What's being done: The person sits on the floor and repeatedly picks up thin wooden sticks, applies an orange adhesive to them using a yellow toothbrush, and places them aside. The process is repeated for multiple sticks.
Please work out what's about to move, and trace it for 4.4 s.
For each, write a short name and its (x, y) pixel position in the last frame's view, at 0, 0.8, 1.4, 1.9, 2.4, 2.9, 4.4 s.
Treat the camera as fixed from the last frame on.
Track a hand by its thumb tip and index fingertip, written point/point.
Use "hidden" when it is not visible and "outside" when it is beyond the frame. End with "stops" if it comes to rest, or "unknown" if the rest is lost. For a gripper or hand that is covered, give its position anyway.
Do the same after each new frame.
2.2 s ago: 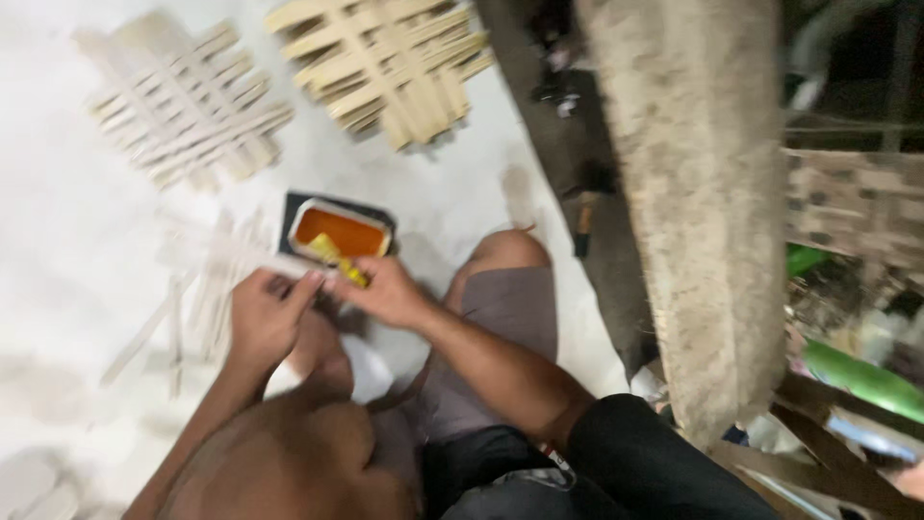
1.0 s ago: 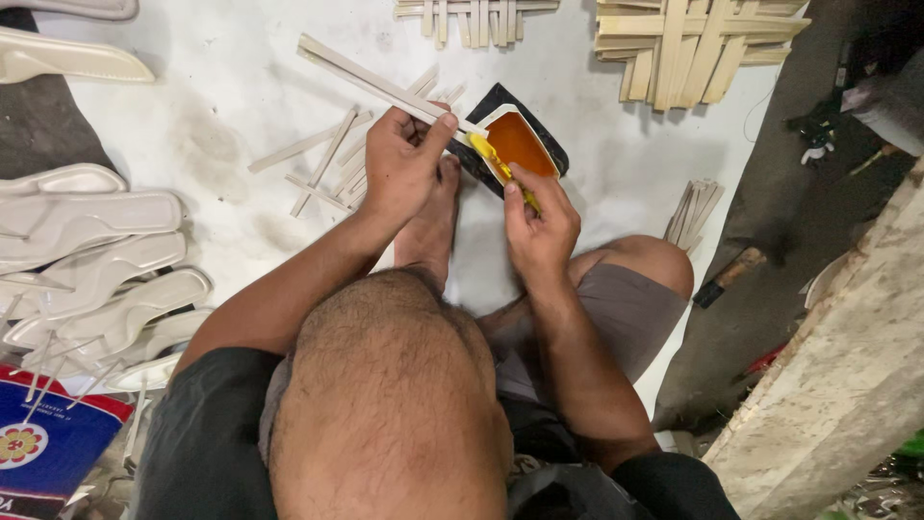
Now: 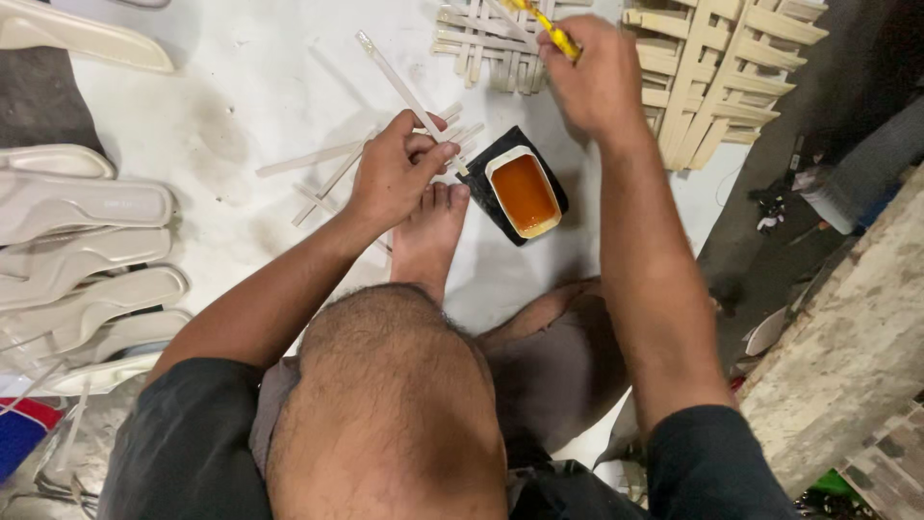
yellow toothbrush: (549, 29) (475, 67) (505, 103) (528, 129) (535, 144) (545, 151) (534, 223)
thin pale stick: (411, 101) (443, 72) hidden hidden hidden hidden hidden
pair of thin pale sticks: hidden hidden hidden (454, 190) (459, 211) (457, 220) (451, 244)
left hand: (453, 151)/(441, 131) (474, 147)/(466, 131) (412, 143)/(412, 127) (470, 182)/(465, 168) (456, 211)/(450, 199) (476, 199)/(476, 188) (484, 229)/(487, 216)
right hand: (545, 53)/(549, 42) (478, 95)/(477, 84) (540, 11)/(548, 6) (487, 166)/(492, 159) (493, 179)/(495, 176) (499, 183)/(502, 181) (543, 237)/(549, 224)

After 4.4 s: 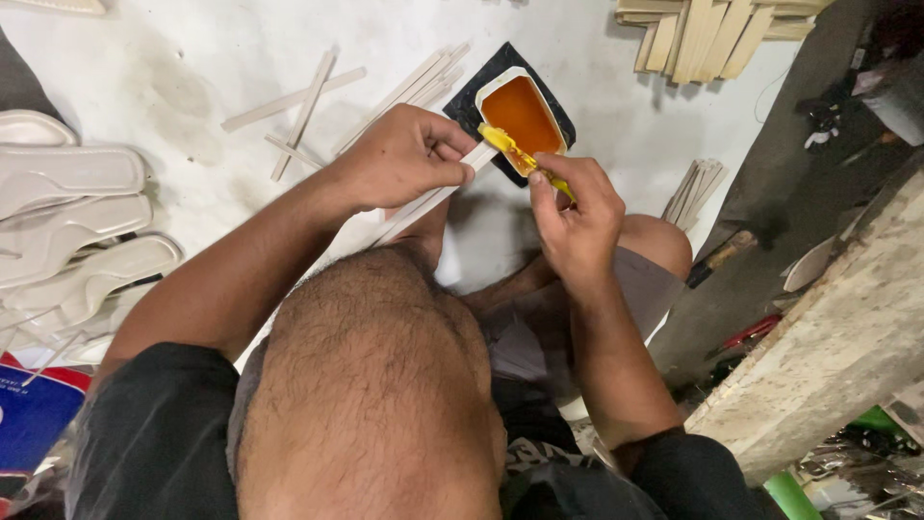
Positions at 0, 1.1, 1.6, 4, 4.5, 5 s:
yellow toothbrush: (525, 160) (522, 151) (510, 142) outside outside outside
pair of thin pale sticks: (433, 195) (458, 83) (458, 85) outside hidden hidden
left hand: (468, 174)/(472, 157) (476, 131)/(478, 115) (475, 135)/(467, 130) (462, 46)/(443, 9) (400, 99)/(397, 76) (406, 106)/(399, 82)
right hand: (538, 176)/(544, 159) (481, 182)/(472, 187) (512, 180)/(512, 165) outside unknown

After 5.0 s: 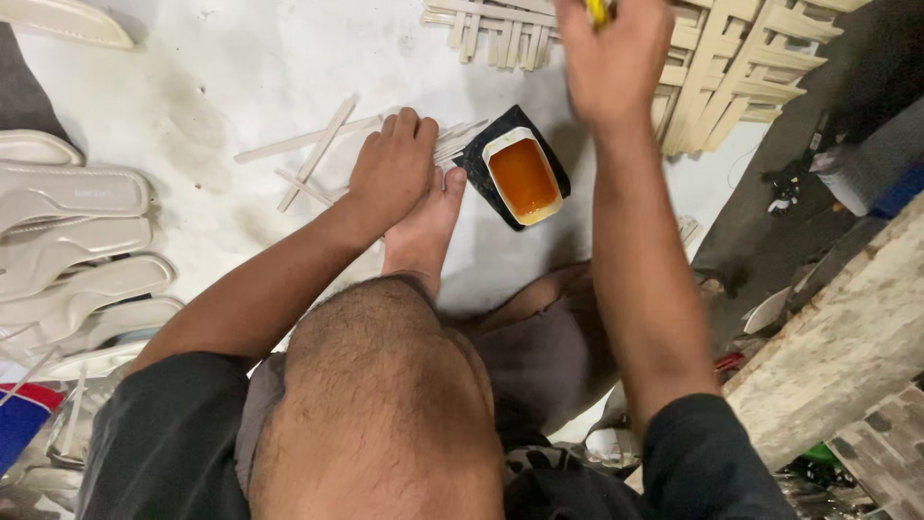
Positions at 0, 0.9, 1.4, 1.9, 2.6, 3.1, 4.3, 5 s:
yellow toothbrush: (596, 9) (556, 160) (533, 177) (544, 187) (553, 203) (555, 248) (504, 219) (532, 240)
pair of thin pale sticks: hidden (453, 217) (452, 231) (446, 243) (439, 223) (443, 232) (475, 162) (481, 159)
left hand: (425, 161)/(422, 140) (460, 185)/(455, 155) (480, 219)/(475, 207) (472, 225)/(486, 218) (467, 206)/(470, 190) (476, 216)/(483, 205) (484, 132)/(483, 111) (488, 193)/(489, 181)
right hand: outside (501, 187)/(502, 183) (491, 197)/(496, 182) (494, 226)/(497, 215) (570, 222)/(570, 205) (567, 259)/(566, 248) (473, 244)/(472, 238) (539, 247)/(539, 236)

